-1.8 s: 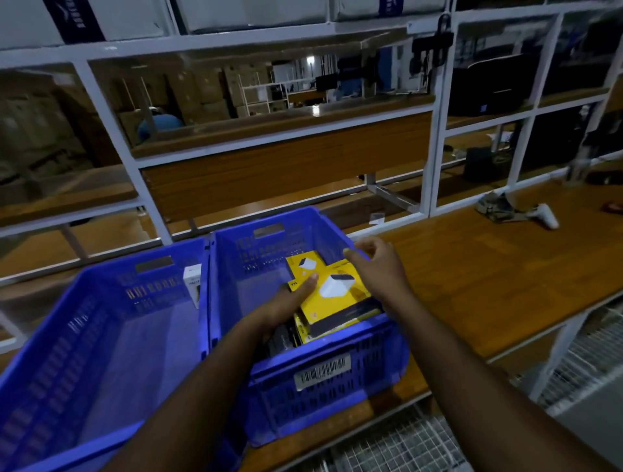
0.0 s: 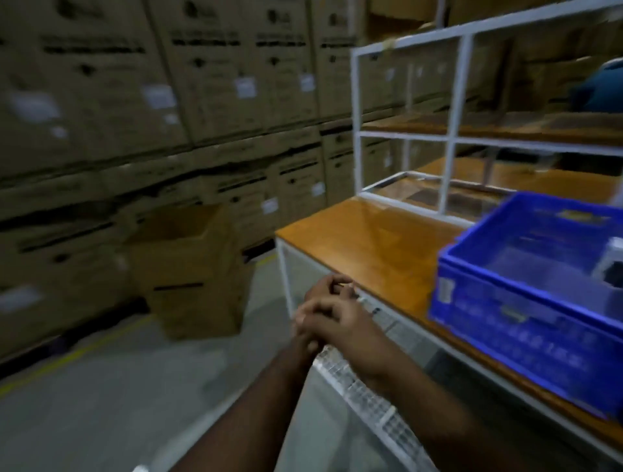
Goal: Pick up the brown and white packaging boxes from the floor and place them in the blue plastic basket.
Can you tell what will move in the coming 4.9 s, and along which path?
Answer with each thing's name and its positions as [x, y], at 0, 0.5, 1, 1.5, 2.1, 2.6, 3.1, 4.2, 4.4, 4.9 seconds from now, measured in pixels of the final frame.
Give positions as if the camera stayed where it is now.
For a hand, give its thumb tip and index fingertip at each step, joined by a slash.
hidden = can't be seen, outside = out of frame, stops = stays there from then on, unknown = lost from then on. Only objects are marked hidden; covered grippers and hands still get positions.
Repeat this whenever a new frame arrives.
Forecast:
right hand: [296, 317]/[288, 324] [114, 434]/[125, 436] outside outside outside outside outside outside outside outside

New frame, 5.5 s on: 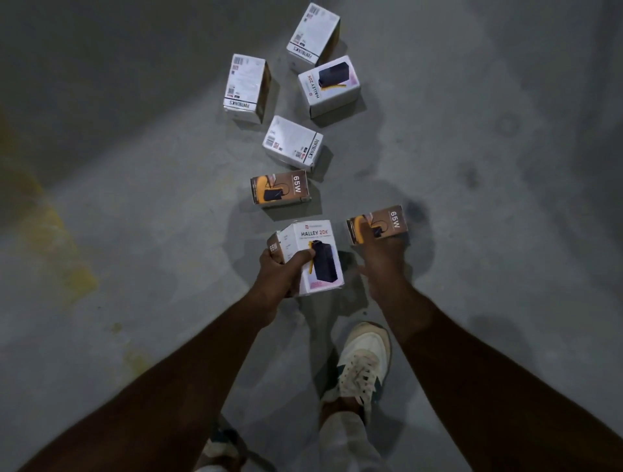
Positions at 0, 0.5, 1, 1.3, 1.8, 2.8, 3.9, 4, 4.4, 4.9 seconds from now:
white and brown 65W box: [276, 248] [210, 215] [227, 112] [242, 151] [258, 107] hidden hidden hidden hidden hidden
white and brown Halley box: [313, 256] [252, 222] [248, 136] [262, 171] [288, 127] hidden hidden hidden hidden hidden
white and brown 65W box: [378, 226] [354, 236] [325, 225] [326, 217] [373, 189] hidden hidden hidden hidden hidden
white and brown 65W box: [280, 188] [280, 188] [280, 188] [288, 200] [335, 162] hidden hidden hidden hidden hidden
left hand: [305, 251]/[285, 248] [253, 222]/[223, 212] [263, 155]/[204, 99] [275, 190]/[226, 138] [311, 149]/[242, 86] unknown
right hand: [358, 216]/[378, 227] [335, 220]/[362, 230] [311, 208]/[340, 218] [301, 201]/[332, 212] [354, 175]/[386, 174] unknown

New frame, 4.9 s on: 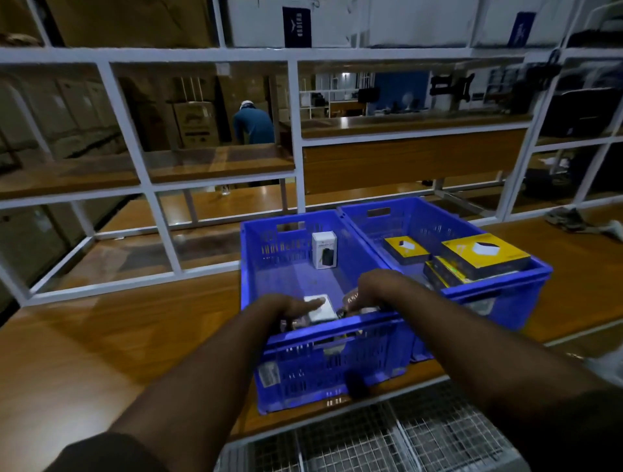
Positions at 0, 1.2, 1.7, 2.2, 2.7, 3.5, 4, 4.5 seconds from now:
left hand: [324, 300]/[298, 319] [179, 377]/[169, 380] unknown
right hand: [349, 308]/[364, 306] [223, 351]/[226, 330] outside unknown

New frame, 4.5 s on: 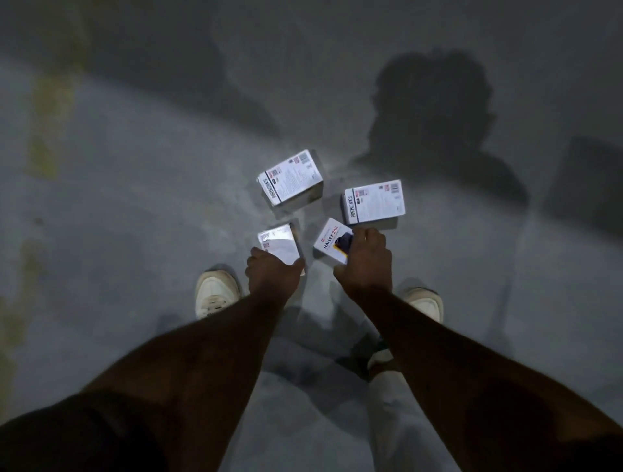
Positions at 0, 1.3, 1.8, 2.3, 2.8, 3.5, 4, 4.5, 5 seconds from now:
white Portronics box: [280, 245] [297, 172] [301, 236] [309, 209] hidden hidden hidden hidden hidden
white Portronics box: [290, 179] [290, 179] [301, 266] [307, 275] hidden hidden hidden hidden hidden
white Halley 20K box: [337, 241] [376, 206] [343, 236] [381, 226] hidden hidden hidden hidden hidden
white Portronics box: [374, 202] [374, 202] [343, 198] [394, 160] hidden hidden hidden hidden hidden
left hand: [304, 257]/[259, 252] [309, 157]/[299, 173] [313, 204]/[319, 227] [339, 179]/[339, 202] unknown
right hand: [338, 266]/[354, 236] [373, 190]/[405, 205] [330, 220]/[349, 213] [377, 200]/[374, 192] unknown

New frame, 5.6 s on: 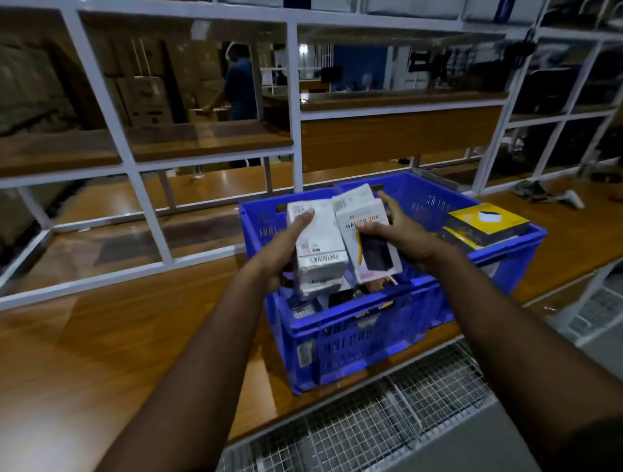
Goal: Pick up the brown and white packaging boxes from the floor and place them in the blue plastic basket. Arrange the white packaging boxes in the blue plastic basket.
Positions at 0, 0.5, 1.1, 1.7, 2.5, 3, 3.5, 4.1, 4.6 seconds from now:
white Portronics box: [316, 236] [331, 268] [308, 254] [293, 255] [307, 221] [316, 209] [314, 217] [302, 226] [304, 225]
white Portronics box: [321, 282] [316, 291] [310, 300] stops
white Halley 20K box: [370, 241] [372, 259] [378, 262] [377, 265] [368, 274] stops
white Portronics box: [352, 199] [343, 238] [333, 281] stops
left hand: [315, 218]/[322, 247] [346, 244]/[329, 263] [306, 223]/[304, 237] [277, 222]/[279, 234] [279, 198]/[292, 211] [306, 207]/[314, 213] [293, 190]/[308, 215] [298, 234]/[293, 225] [302, 235]/[291, 226]
right hand: [356, 231]/[371, 199] [362, 252]/[358, 262] [352, 238]/[351, 224] [368, 252]/[364, 244] [327, 205]/[320, 219] [332, 203]/[320, 191] [314, 212]/[319, 215] [318, 219]/[326, 221] [322, 223]/[328, 222]

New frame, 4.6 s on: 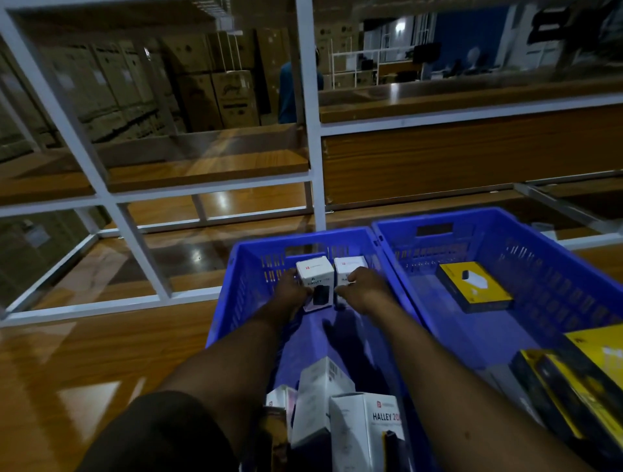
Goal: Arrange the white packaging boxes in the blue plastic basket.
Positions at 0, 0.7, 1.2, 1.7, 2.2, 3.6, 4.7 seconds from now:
white Portronics box: [321, 399] [321, 399] [321, 415] [319, 356] [314, 298] [284, 288] [286, 293]
left hand: [311, 295]/[301, 277] [312, 292]/[302, 285] [305, 300]/[300, 292] [299, 304]/[295, 318] [289, 267]/[303, 290] [274, 254]/[306, 268] [281, 265]/[278, 288]
right hand: [336, 287]/[348, 283] [327, 301]/[337, 286] [287, 387]/[313, 388] [303, 313]/[318, 325] [325, 272]/[323, 291] [294, 277]/[298, 271] [301, 287]/[300, 298]

